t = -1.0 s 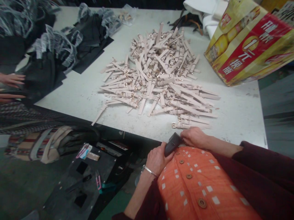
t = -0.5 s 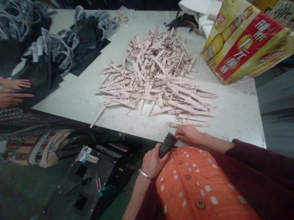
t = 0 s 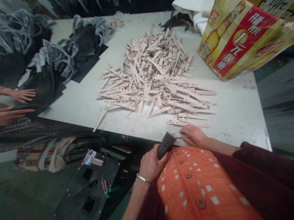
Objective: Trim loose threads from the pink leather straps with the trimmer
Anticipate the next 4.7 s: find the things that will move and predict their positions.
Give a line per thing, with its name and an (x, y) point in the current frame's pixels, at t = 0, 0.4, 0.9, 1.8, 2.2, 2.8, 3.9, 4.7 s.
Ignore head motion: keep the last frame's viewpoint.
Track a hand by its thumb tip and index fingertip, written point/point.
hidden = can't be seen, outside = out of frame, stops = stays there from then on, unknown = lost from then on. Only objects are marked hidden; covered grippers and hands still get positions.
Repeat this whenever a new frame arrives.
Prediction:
black handheld thread trimmer: (166, 145) (172, 139) (173, 137) (172, 136) (176, 136) (156, 132) (164, 129) (164, 132)
pink leather strap with buckle: (187, 137) (189, 137) (191, 136) (192, 135) (193, 133) (190, 134) hidden hidden
left hand: (167, 154)/(163, 150) (171, 148)/(165, 144) (172, 145)/(166, 141) (172, 142)/(165, 141) (176, 143)/(170, 140) (155, 139)/(149, 138) (162, 136)/(156, 133) (163, 138)/(158, 136)
right hand: (184, 138)/(181, 134) (182, 136)/(179, 134) (183, 135)/(181, 134) (188, 136)/(181, 128) (188, 134)/(183, 125) (192, 136)/(186, 133) (176, 128)/(174, 123) (176, 127)/(175, 126)

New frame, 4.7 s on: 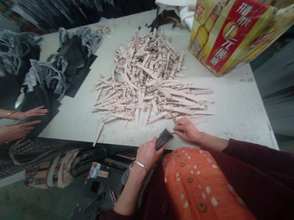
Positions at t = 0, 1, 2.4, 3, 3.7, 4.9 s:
black handheld thread trimmer: (163, 139) (163, 140) (159, 138) (165, 137) (171, 137) (164, 134)
pink leather strap with buckle: (181, 131) (183, 133) (184, 133) (189, 132) (190, 132) (187, 133)
left hand: (163, 146)/(158, 144) (163, 148)/(158, 147) (161, 146)/(156, 144) (165, 143)/(160, 141) (170, 145)/(164, 143) (163, 141)/(158, 138)

